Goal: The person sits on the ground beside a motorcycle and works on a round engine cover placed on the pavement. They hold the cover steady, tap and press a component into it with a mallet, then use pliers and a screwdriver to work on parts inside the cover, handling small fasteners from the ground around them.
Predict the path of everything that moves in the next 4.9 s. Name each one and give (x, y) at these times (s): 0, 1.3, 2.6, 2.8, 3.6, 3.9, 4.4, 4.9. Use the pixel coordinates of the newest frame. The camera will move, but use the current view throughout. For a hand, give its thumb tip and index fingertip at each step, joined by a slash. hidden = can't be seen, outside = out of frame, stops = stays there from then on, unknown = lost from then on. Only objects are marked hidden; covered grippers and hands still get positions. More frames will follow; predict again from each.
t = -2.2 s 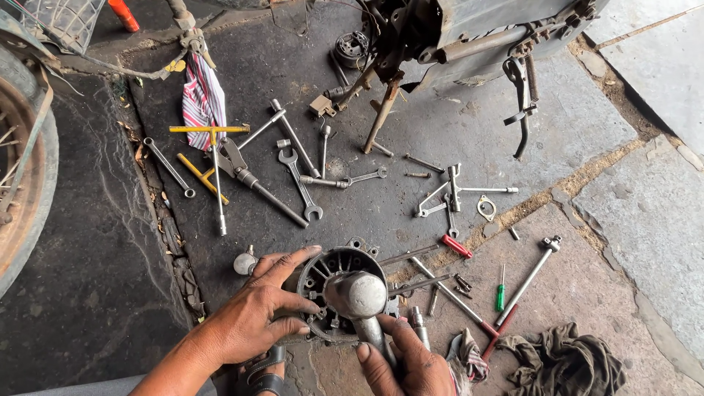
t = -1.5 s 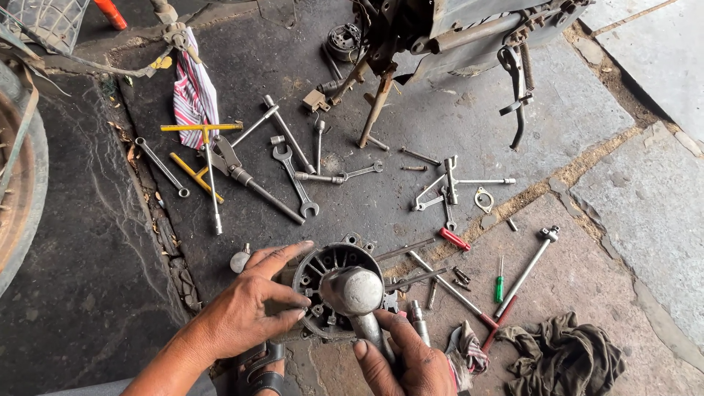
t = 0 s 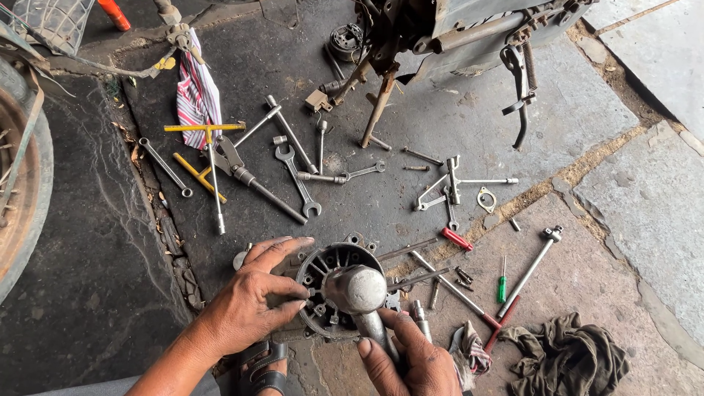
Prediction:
steel hammer with metal handle: (362, 304) (353, 322) (370, 313) (352, 320) (455, 280) (495, 326) (563, 275) (537, 277)
left hand: (302, 312)/(308, 297) (310, 318)/(314, 300) (300, 325)/(318, 303) (299, 326)/(313, 306) (310, 296)/(321, 285) (316, 282)/(312, 274) (327, 325)/(334, 310) (338, 331)/(343, 316)
right hand: (361, 342)/(377, 308) (358, 360)/(373, 332) (369, 344)/(392, 315) (354, 347)/(378, 313) (443, 294)/(459, 277) (485, 339)/(487, 337) (551, 312)/(559, 303) (530, 311)/(536, 305)

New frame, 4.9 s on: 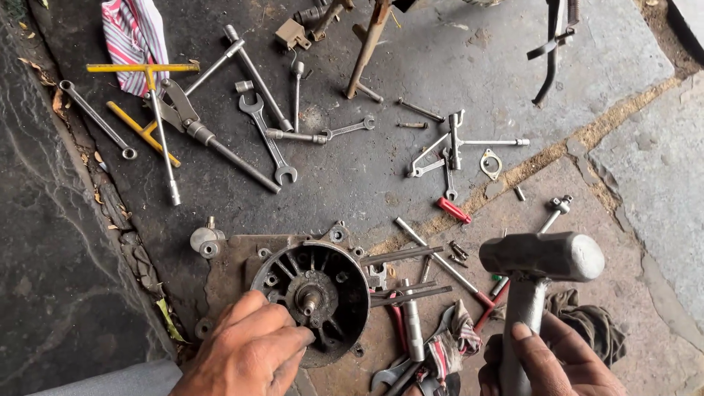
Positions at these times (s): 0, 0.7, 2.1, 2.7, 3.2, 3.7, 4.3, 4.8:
steel hammer with metal handle: (531, 286) (524, 285) hidden (388, 328) (373, 331) (398, 324) (398, 326) (381, 324)
left hand: (297, 357)/(304, 338) (293, 350)/(303, 333) (303, 331)/(310, 326) (301, 325)/(313, 329) (304, 324)/(326, 310) (306, 335)/(331, 308) (309, 332)/(338, 305) (316, 339)/(341, 307)

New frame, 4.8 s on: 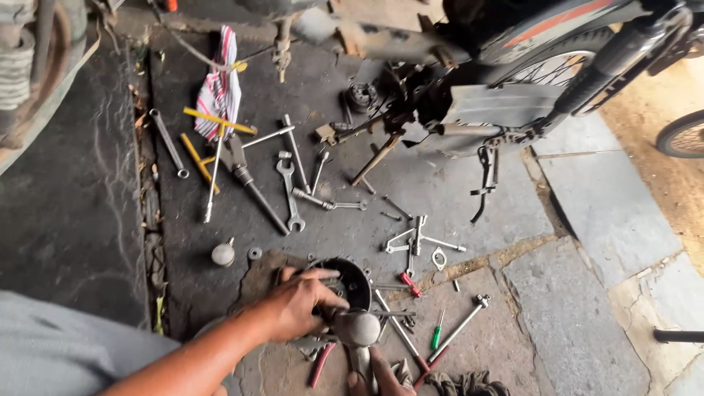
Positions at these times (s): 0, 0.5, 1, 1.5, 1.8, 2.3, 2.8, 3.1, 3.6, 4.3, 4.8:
steel hammer with metal handle: (355, 338) (352, 331) (366, 321) (353, 328) (403, 328) (380, 321) (362, 324) (351, 326) (355, 327) (345, 327) (340, 328)
left hand: (322, 330)/(344, 308) (322, 326)/(347, 305) (318, 316)/(343, 297) (312, 336)/(348, 299) (310, 331)/(345, 294) (311, 323)/(338, 295) (309, 338)/(339, 243) (308, 343)/(337, 244) (309, 337)/(339, 244) stops
right hand: (363, 362)/(382, 338) (358, 367)/(374, 339) (358, 363)/(374, 334) (355, 364)/(373, 335) (384, 363)/(399, 336) (383, 362)/(401, 337) (364, 365)/(375, 338) (354, 362)/(369, 340) (359, 365)/(374, 337) (361, 360)/(378, 333) (349, 357)/(363, 335)

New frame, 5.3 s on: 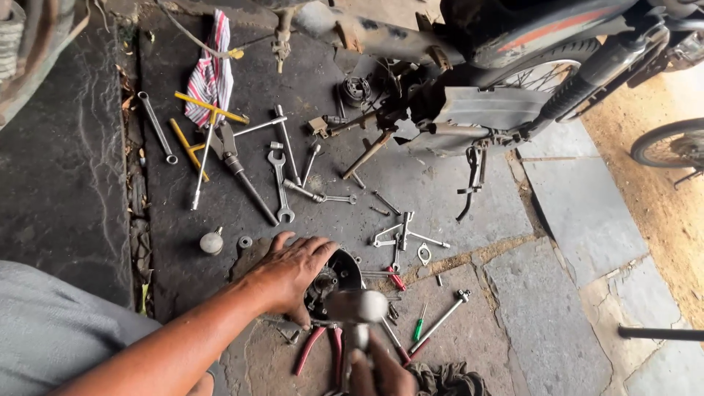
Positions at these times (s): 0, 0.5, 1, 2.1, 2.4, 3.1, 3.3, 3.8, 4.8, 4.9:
steel hammer with metal handle: (356, 318) (363, 320) (423, 339) (312, 382) (299, 386) stops
cylindrical steel driver punch: (353, 357) (353, 357) (353, 357) (353, 357) (359, 347) (374, 292) (363, 286) (374, 283) hidden hidden
left hand: (302, 338)/(331, 242) (300, 331)/(329, 239) (299, 331)/(330, 239) (302, 290)/(321, 227) (294, 270)/(315, 229) (339, 288)/(363, 284) (339, 288)/(362, 285) (337, 285)/(363, 285) (377, 310)/(380, 286) (379, 306)/(382, 276)
right hand: (354, 351)/(366, 326) (359, 351)/(370, 326) (388, 354)/(393, 334) (313, 395)/(316, 379) (346, 372)/(367, 367) (381, 302)/(382, 293) (364, 289)/(367, 279) (360, 285)/(393, 283) (311, 270)/(332, 225) (308, 274)/(330, 224)

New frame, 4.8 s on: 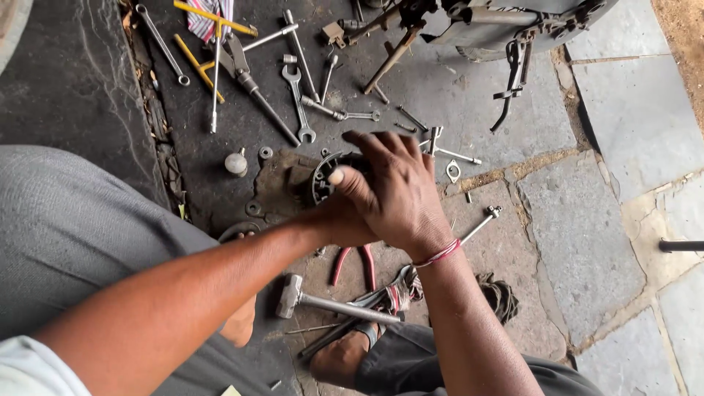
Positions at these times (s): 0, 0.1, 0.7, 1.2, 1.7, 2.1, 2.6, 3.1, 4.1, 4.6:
steel hammer with metal handle: (322, 304) (322, 304) (321, 304) (310, 304) (383, 308) (501, 229) outside (492, 231) (335, 291) (336, 297)
cylindrical steel driver punch: hidden hidden (389, 206) (395, 208) (389, 206) (390, 207) (393, 206) (386, 214) (386, 216) (381, 187)
left hand: (403, 228)/(407, 204) (405, 224)/(408, 193) (401, 236)/(392, 212) (411, 232)/(389, 221) (406, 212)/(388, 213) (408, 213)/(395, 210) (408, 211)/(393, 210) (410, 199)/(389, 202) (368, 233)/(387, 203) (357, 226)/(368, 197)
right hand: (331, 180)/(353, 134) (328, 185)/(350, 133) (350, 280)/(356, 275) (313, 307)/(310, 296) (392, 324)/(388, 305) (463, 271)/(462, 263) (477, 275)/(478, 266) (456, 244)/(453, 267) (349, 270)/(359, 268) (396, 179)/(380, 209)

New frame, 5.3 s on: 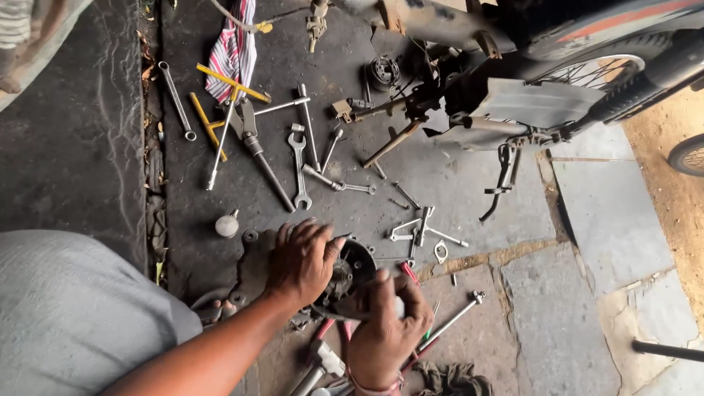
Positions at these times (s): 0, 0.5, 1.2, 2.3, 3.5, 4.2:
cylindrical steel driver punch: (372, 305) (373, 299) (370, 307) (380, 305) (389, 333) (385, 332)
left hand: (342, 243)/(329, 231) (340, 245)/(330, 233) (359, 324)/(369, 309) (372, 330)/(388, 311) (371, 331)/(387, 321) (369, 351)/(375, 333)
right hand: (386, 273)/(368, 293) (350, 321)/(366, 330) (387, 294)/(391, 304) (389, 324)/(392, 301) (403, 342)/(393, 314) (362, 363)/(364, 355)

